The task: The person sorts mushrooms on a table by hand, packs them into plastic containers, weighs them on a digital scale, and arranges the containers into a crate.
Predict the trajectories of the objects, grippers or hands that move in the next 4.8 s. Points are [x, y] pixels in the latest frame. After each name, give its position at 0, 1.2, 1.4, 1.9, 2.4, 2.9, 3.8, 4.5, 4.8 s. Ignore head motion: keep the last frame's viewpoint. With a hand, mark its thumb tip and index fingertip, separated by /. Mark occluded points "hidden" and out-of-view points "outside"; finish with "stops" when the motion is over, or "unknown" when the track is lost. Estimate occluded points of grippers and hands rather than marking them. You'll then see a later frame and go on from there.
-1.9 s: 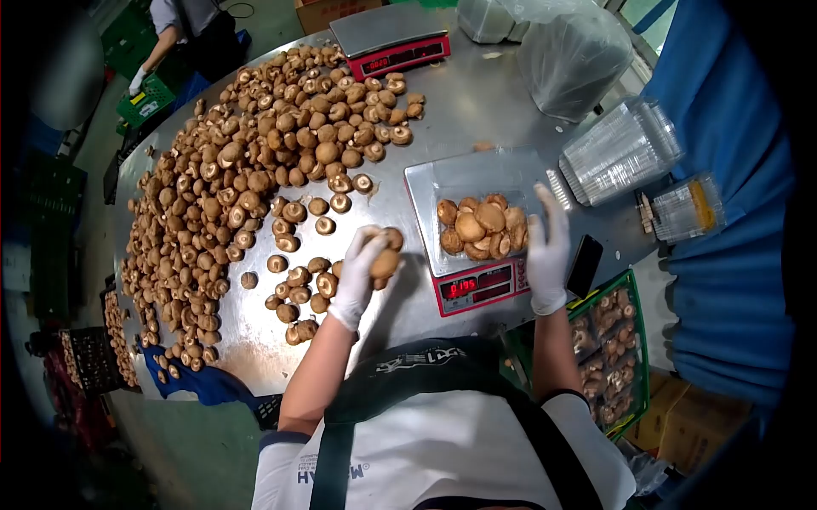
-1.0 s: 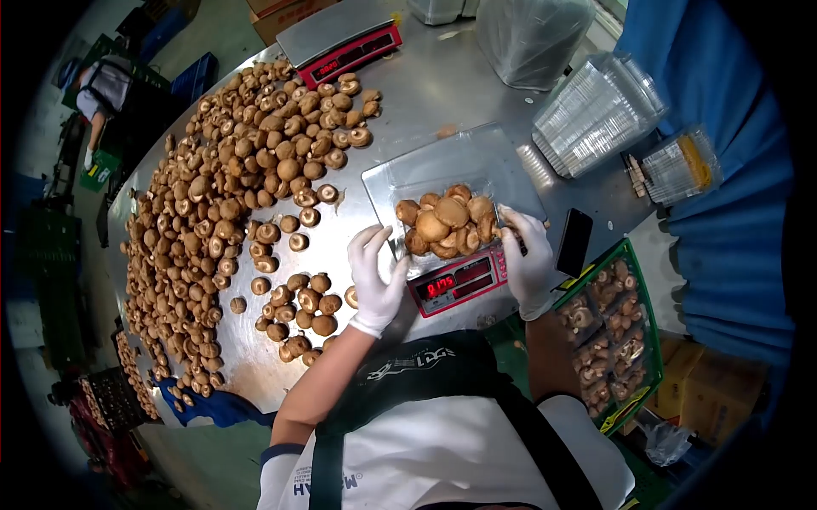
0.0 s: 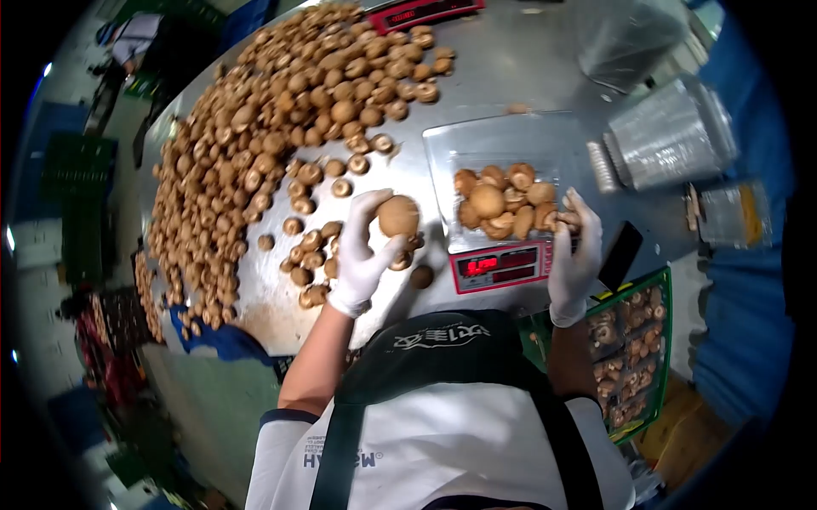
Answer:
clear plastic clamshell container: [504, 198] [504, 198] [504, 198] [504, 198] [501, 198] [498, 196] [587, 288] [641, 366] hidden
left hand: [404, 238]/[388, 197] [521, 212]/[532, 175] [454, 180]/[437, 141] [417, 105]/[416, 112] [451, 238]/[448, 226] [405, 232]/[411, 225] [549, 319]/[561, 281] [417, 326]/[419, 308] [375, 349]/[373, 334]
right hand: [560, 226]/[570, 195] [598, 246]/[607, 214] [622, 245]/[622, 221] [536, 231]/[534, 208] [553, 232]/[552, 216] [587, 238]/[586, 216] [593, 311]/[595, 292] [646, 363]/[662, 365] [696, 148]/[710, 135]

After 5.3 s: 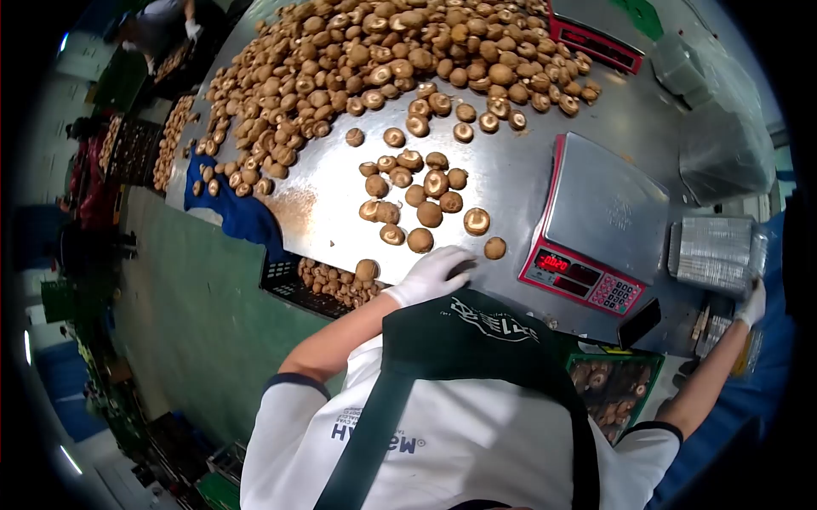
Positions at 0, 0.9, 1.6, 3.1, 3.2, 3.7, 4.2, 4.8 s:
left hand: [467, 277]/[473, 257] [391, 283]/[358, 240] [400, 204]/[391, 160] [311, 246]/[283, 236] [340, 194]/[314, 181] [407, 146]/[401, 127] [353, 166]/[345, 144] [287, 60]/[265, 67]
right hand: [759, 277]/[757, 271] [465, 258]/[495, 210] [422, 209]/[405, 155] [446, 144]/[463, 121] [457, 135]/[475, 113] [402, 121]/[404, 99] [382, 71]/[378, 58] [381, 8]/[399, 7]

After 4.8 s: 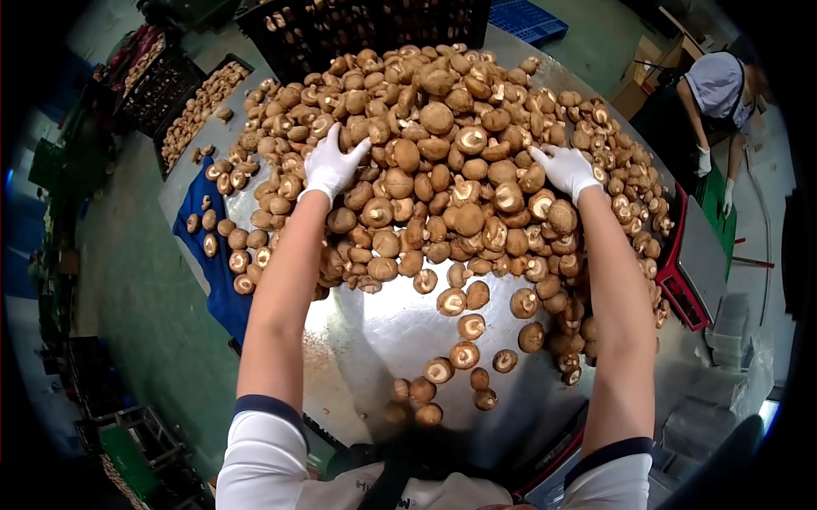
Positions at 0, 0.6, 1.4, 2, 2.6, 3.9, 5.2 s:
large brown shiitake mushroom: hidden hidden hidden [458, 482] [499, 472] [482, 470] [435, 439]
white-stemmed shiitake mushroom: hidden hidden [436, 367] [433, 373] [448, 464] hidden hidden
left hand: [369, 142]/[335, 126] [494, 234]/[468, 188] [387, 419]/[364, 383] [431, 394]/[437, 371] [434, 467]/[458, 479] [334, 440]/[328, 430] [421, 430]/[443, 435]
right hand: [531, 150]/[545, 151] [544, 255]/[553, 236] [465, 502]/[475, 482] [459, 480]/[467, 464] [507, 473]/[495, 455] [498, 468]/[486, 453] [491, 415]/[507, 397]

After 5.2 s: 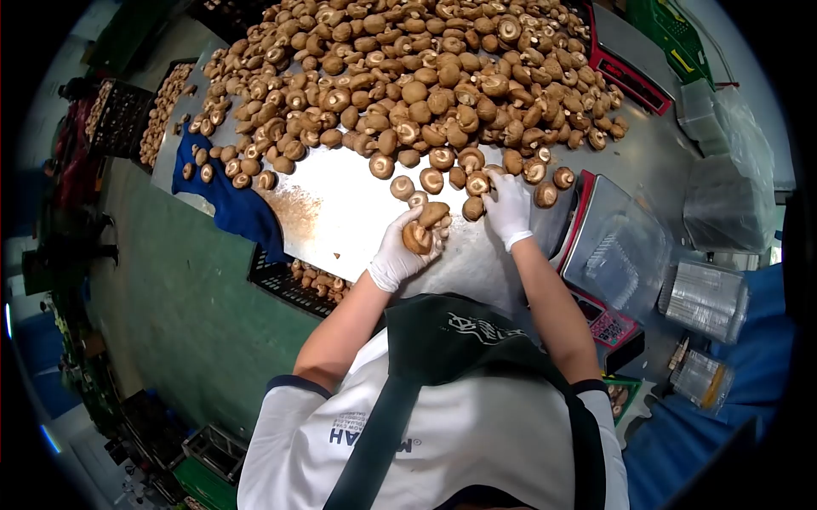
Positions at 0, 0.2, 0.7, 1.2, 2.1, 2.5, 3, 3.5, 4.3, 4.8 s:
large brown shiitake mushroom: [434, 214] [430, 218] [430, 256] hidden hidden hidden hidden hidden hidden hidden
handful of brown mushrooms: [417, 237] [415, 241] [428, 272] [426, 274] [413, 243] [406, 227] [625, 268] [622, 276] stops
pair of large shiitake mushrooms: hidden hidden hidden hidden [395, 130] [463, 204] [657, 290] hidden hidden hidden
small handful of brown mushrooms: hidden hidden hidden hidden hidden hidden hidden hidden [366, 134] [414, 210]
left hand: [415, 205]/[441, 211] [409, 211]/[434, 215] [433, 255]/[444, 242] [405, 246]/[425, 248] [384, 175]/[376, 151] [387, 197]/[413, 190] [646, 277]/[657, 234] [539, 233]/[550, 197] [386, 152]/[379, 127] [391, 200]/[422, 200]
right hand: [485, 195]/[490, 172] [468, 203]/[471, 181] [467, 161]/[480, 144] [396, 246]/[398, 216] [393, 135]/[393, 119] [476, 187]/[442, 188] [667, 294]/[669, 261] [651, 259]/[658, 240] [469, 170]/[482, 147] [464, 181]/[473, 173]

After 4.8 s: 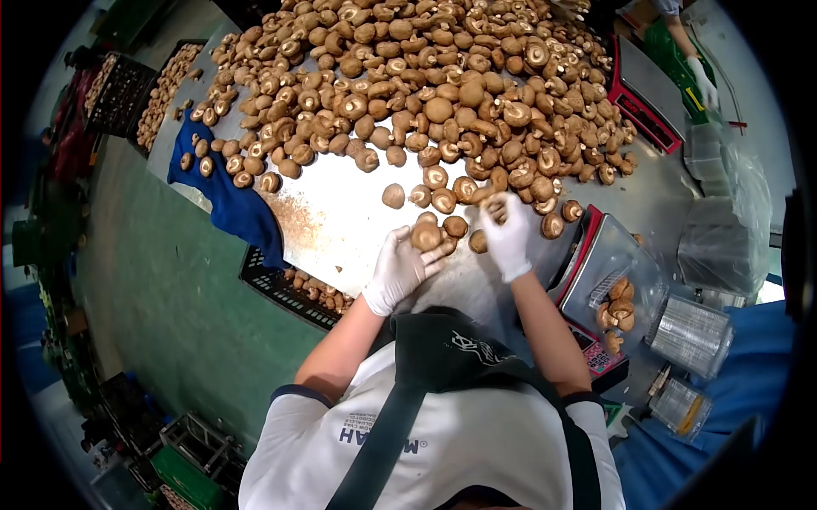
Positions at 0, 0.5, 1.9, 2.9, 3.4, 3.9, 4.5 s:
small handful of brown mushrooms: [426, 236] [409, 241] [483, 255] [629, 320] hidden hidden hidden
wide-capped shiitake mushroom: hidden hidden hidden [641, 344] [658, 326] [640, 335] [657, 344]
left hand: [405, 224]/[436, 225] [418, 256]/[423, 227] [479, 258]/[476, 249] [621, 336]/[646, 307] [632, 321]/[643, 285] [370, 300]/[367, 295] [493, 303]/[504, 299]
right hand: [479, 210]/[489, 204] [480, 196]/[488, 173] [494, 268]/[499, 239] [653, 355]/[665, 344] [658, 342]/[674, 336] [529, 360]/[534, 342] [645, 346]/[671, 336]

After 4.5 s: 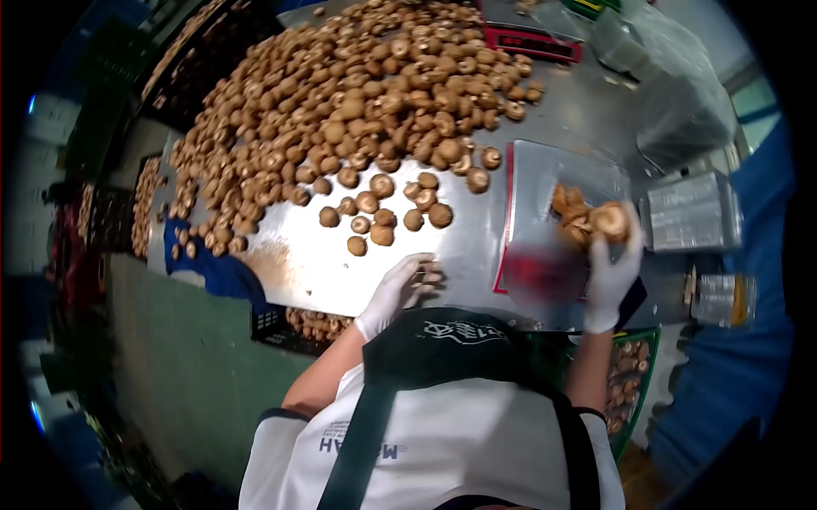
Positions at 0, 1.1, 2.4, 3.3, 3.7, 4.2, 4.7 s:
pair of small brown mushrooms: hidden [340, 213] [384, 228] [348, 235] hidden hidden hidden
round shiitake mushroom: hidden [442, 155] [436, 222] hidden hidden hidden hidden
round brown mushroom: hidden hidden [475, 179] [475, 179] [476, 178] [453, 240] [555, 226]
left hand: [414, 261]/[434, 256] [348, 221]/[338, 196] [361, 215]/[389, 212] [331, 221]/[316, 201] [412, 267]/[415, 248] [459, 249]/[462, 212] [563, 244]/[571, 203]
right hand: [595, 231]/[622, 205] [438, 166]/[446, 140] [453, 211]/[426, 215] [648, 223]/[657, 205] [474, 182]/[491, 158] [462, 239]/[464, 223] [583, 252]/[605, 227]

